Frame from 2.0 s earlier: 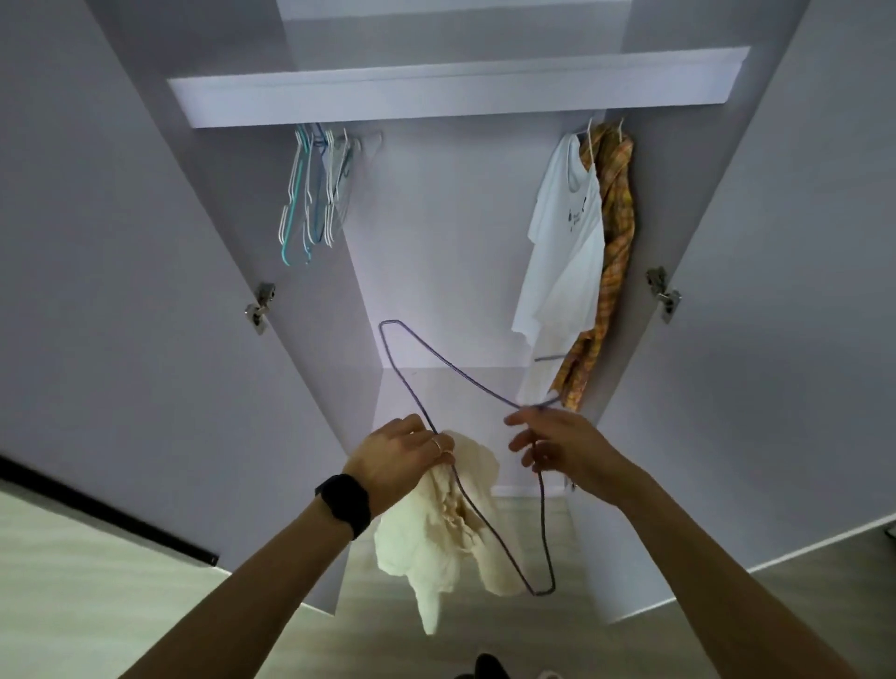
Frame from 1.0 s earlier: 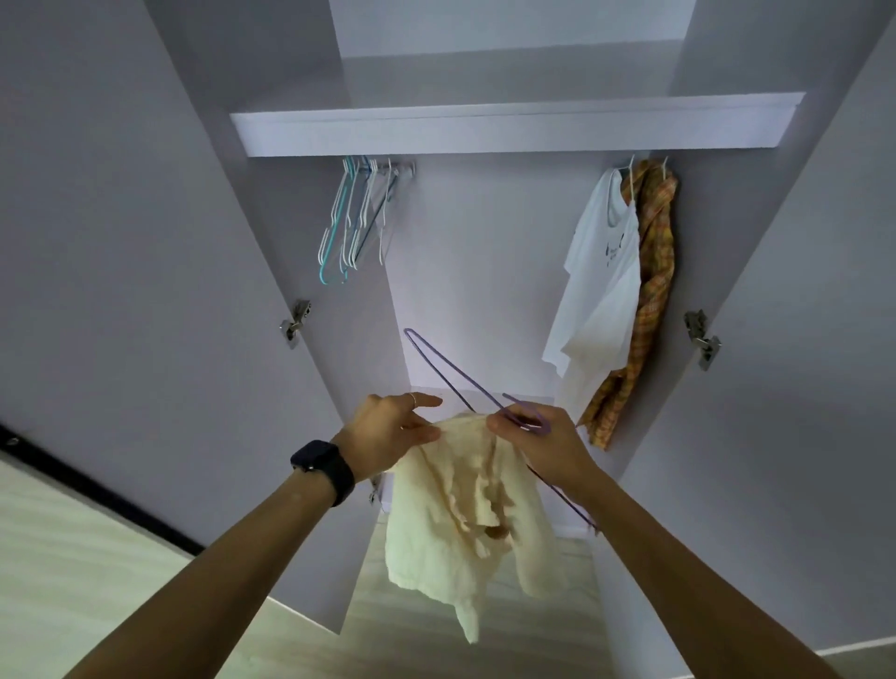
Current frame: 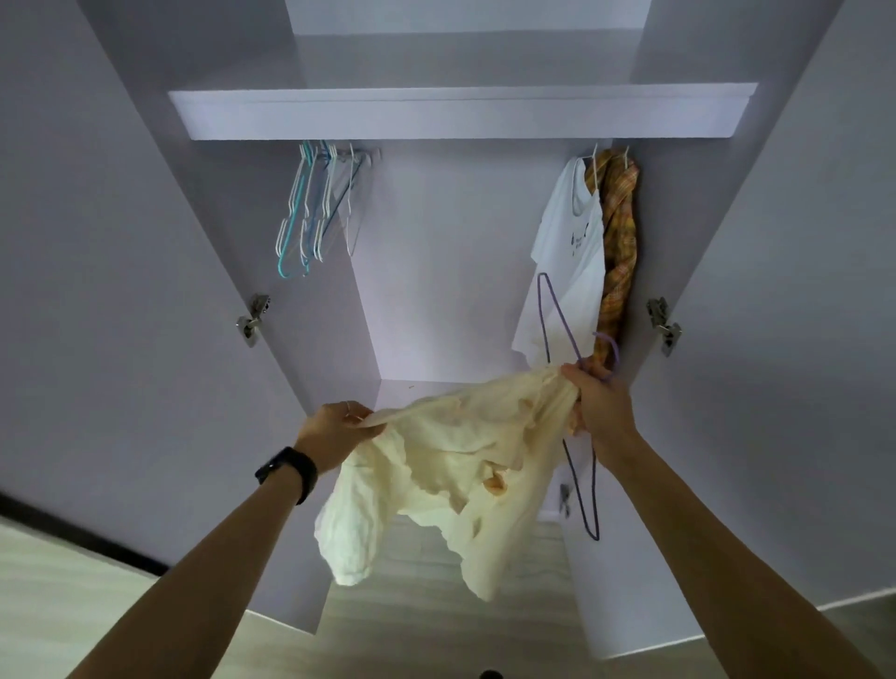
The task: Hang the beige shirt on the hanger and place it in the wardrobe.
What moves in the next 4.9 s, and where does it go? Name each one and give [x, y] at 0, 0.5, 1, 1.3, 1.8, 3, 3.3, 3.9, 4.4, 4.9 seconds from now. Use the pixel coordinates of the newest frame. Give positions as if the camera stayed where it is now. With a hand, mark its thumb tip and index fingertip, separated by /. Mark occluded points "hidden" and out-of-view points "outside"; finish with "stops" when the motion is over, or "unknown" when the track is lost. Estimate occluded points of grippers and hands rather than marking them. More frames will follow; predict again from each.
beige short-sleeved shirt: [448, 469] [439, 473] [466, 475] [413, 482] [420, 441] [404, 466] [408, 418] [361, 425] [371, 442] [394, 440]
purple wire hanger: [577, 399] [582, 425] [584, 447] [541, 423] [533, 420] [492, 362] [488, 289] [362, 258] [363, 307] [399, 329]
left hand: [381, 422]/[375, 421] [383, 424]/[380, 402] [404, 384]/[382, 401] [406, 356]/[398, 361] [432, 353]/[427, 357] [432, 347]/[430, 352] [420, 293]/[417, 300] [290, 276]/[291, 286] [286, 308]/[287, 315] [323, 324]/[319, 330]
right hand: [562, 373]/[570, 382] [563, 399]/[573, 413] [560, 409]/[561, 422] [558, 397]/[552, 422] [538, 394]/[530, 411] [515, 361]/[539, 372] [453, 393]/[473, 380] [467, 357]/[463, 350] [510, 377]/[517, 373] [510, 325]/[514, 331]

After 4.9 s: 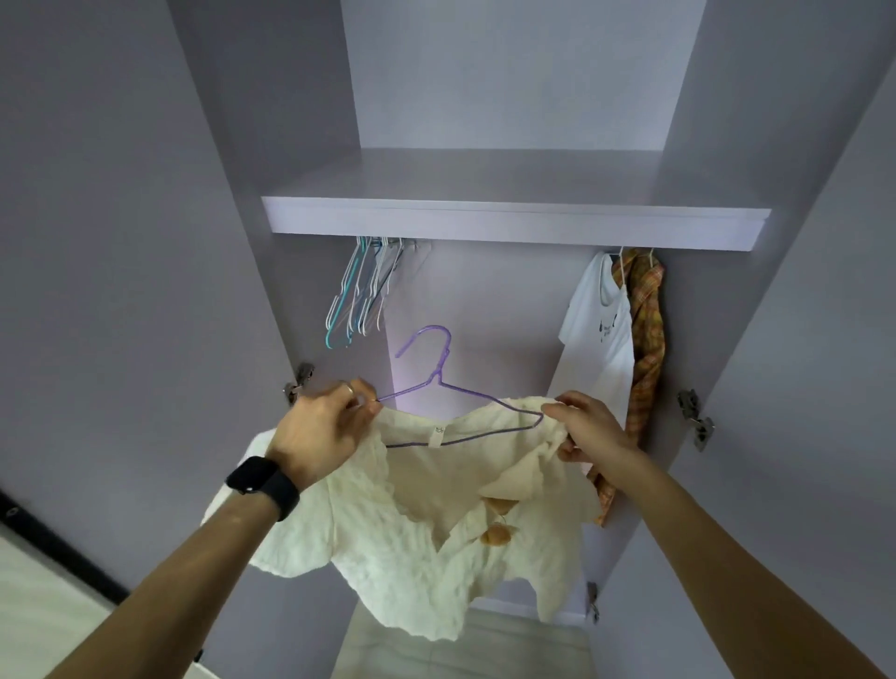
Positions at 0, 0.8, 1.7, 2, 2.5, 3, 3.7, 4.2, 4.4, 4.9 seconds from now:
beige short-sleeved shirt: [427, 518] [441, 505] [441, 530] [444, 527] [477, 527] [499, 474] [545, 377] [557, 355] [565, 348] [559, 352]
purple wire hanger: [440, 409] [460, 406] [434, 429] [442, 430] [464, 428] [501, 381] [553, 311] [582, 276] [584, 266] [571, 271]
left hand: [371, 400]/[367, 405] [391, 396]/[396, 386] [443, 387]/[444, 394] [456, 391]/[456, 398] [478, 391]/[474, 398] [448, 353]/[451, 329] [495, 226]/[491, 182] [495, 229]/[494, 187] [498, 229]/[495, 188] [491, 228]/[487, 186]
right hand: [542, 409]/[545, 415] [520, 409]/[534, 431] [502, 438]/[501, 434] [500, 442]/[495, 443] [508, 437]/[509, 441] [537, 388]/[540, 395] [565, 316]/[568, 322] [596, 282]/[598, 282] [598, 274]/[607, 271] [563, 298]/[578, 286]

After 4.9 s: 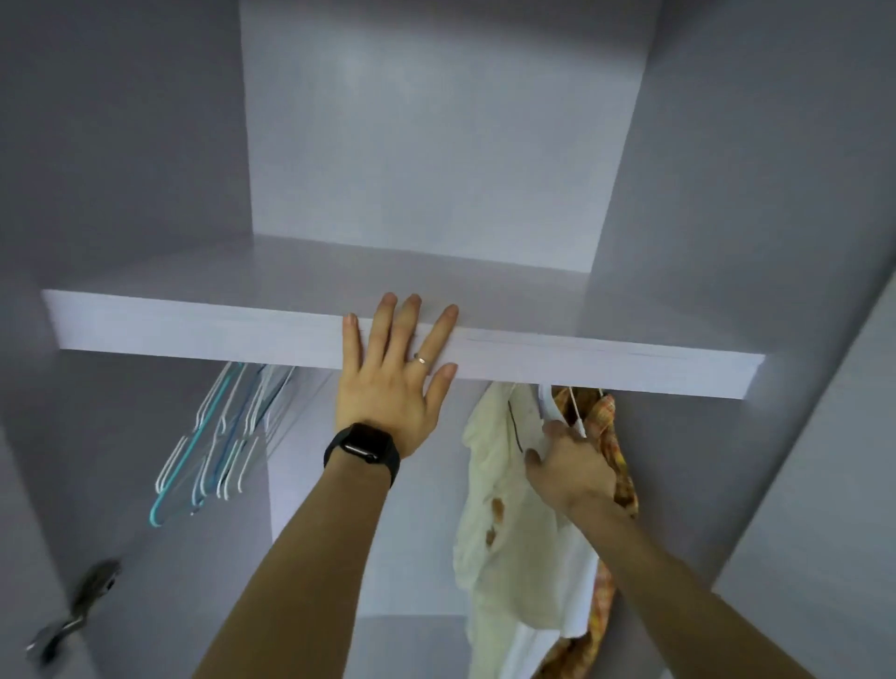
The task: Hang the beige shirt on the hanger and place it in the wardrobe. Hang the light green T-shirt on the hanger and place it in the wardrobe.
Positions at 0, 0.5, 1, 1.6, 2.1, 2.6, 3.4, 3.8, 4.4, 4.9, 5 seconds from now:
left hand: [446, 359]/[442, 302] [510, 565]/[509, 478] outside unknown
right hand: [530, 448]/[543, 428] [660, 648]/[657, 611] outside unknown

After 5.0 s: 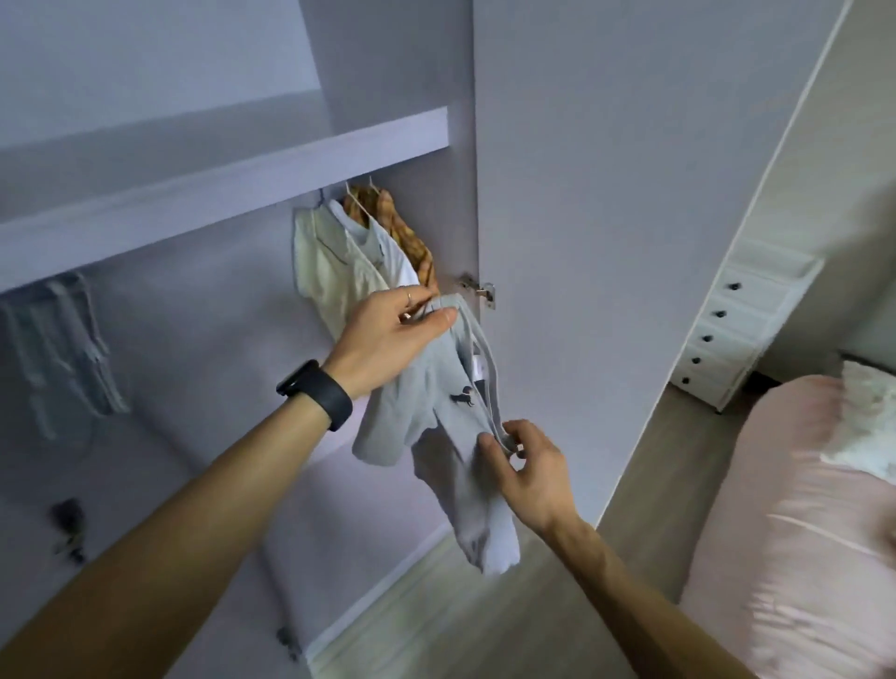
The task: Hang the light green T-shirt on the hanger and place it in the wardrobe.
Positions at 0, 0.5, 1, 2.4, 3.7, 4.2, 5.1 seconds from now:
light green T-shirt with dog print: [445, 413] [369, 424] [342, 411] [260, 512] [132, 529] [70, 575] [79, 581]
left hand: [453, 312]/[424, 333] [282, 333]/[259, 361] [248, 413]/[238, 401] [152, 489]/[146, 488] outside outside outside
right hand: [486, 439]/[495, 446] [444, 318]/[447, 336] [389, 320]/[393, 316] [315, 390]/[303, 385] [153, 369]/[157, 361] [105, 388]/[104, 391] [76, 354]/[95, 373]

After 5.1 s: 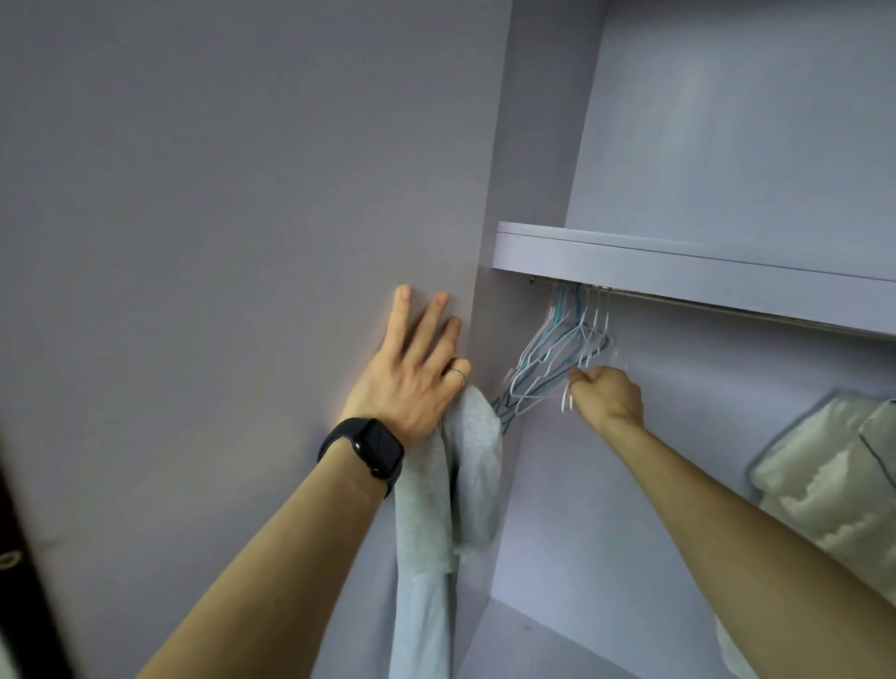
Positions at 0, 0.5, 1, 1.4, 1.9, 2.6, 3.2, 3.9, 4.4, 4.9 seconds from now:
light green T-shirt with dog print: [441, 518] [435, 526] [566, 654] outside outside outside outside outside outside outside
white wire hanger: [591, 364] [649, 364] [753, 533] outside outside outside outside outside outside outside
left hand: [454, 382]/[458, 349] [438, 382]/[447, 351] [600, 535]/[582, 525] outside outside outside outside outside outside outside
right hand: [580, 369]/[575, 392] [674, 382]/[656, 409] outside outside outside outside outside outside outside outside

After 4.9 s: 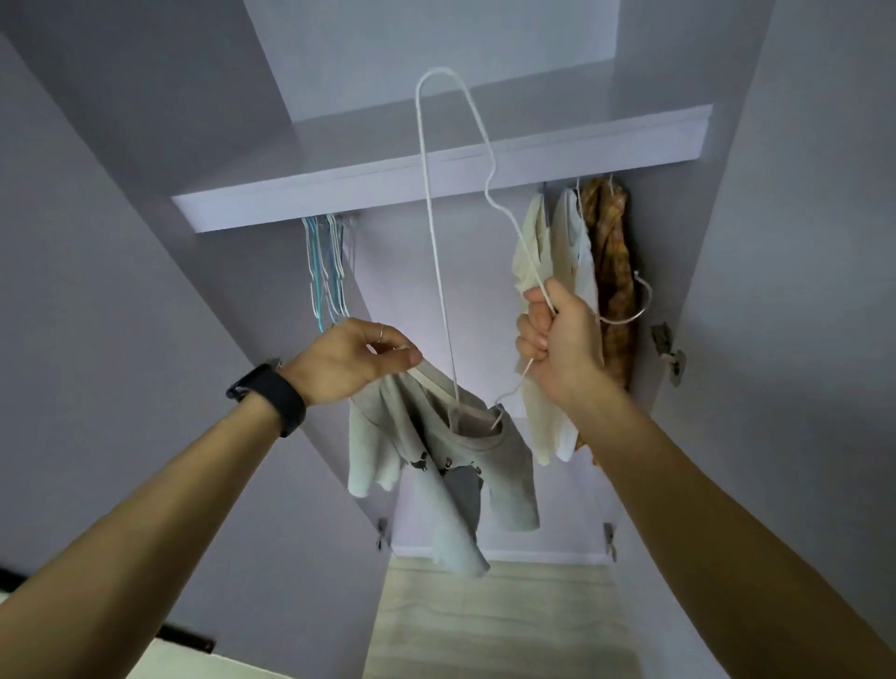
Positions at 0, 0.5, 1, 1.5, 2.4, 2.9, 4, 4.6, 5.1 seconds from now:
light green T-shirt with dog print: [441, 455] [431, 450] [488, 432] [430, 464] [403, 458] [412, 465] [481, 404] [485, 354] [489, 306]
white wire hanger: [490, 287] [477, 380] [472, 354] [446, 351] [399, 380] [401, 385] [457, 297] [487, 269] [500, 228]
left hand: [419, 355]/[420, 359] [325, 316]/[327, 327] [380, 349]/[378, 358] [371, 354]/[374, 364] [409, 333]/[407, 355] [418, 344]/[414, 366] [368, 247]/[358, 191] [391, 221]/[378, 176] [395, 219]/[378, 176]
right hand: [530, 295]/[529, 302] [508, 362]/[535, 379] [453, 329]/[485, 331] [496, 316]/[496, 338] [533, 397]/[546, 408] [498, 395]/[498, 397] [482, 316]/[492, 327] [500, 292]/[502, 299] [508, 242]/[517, 240]

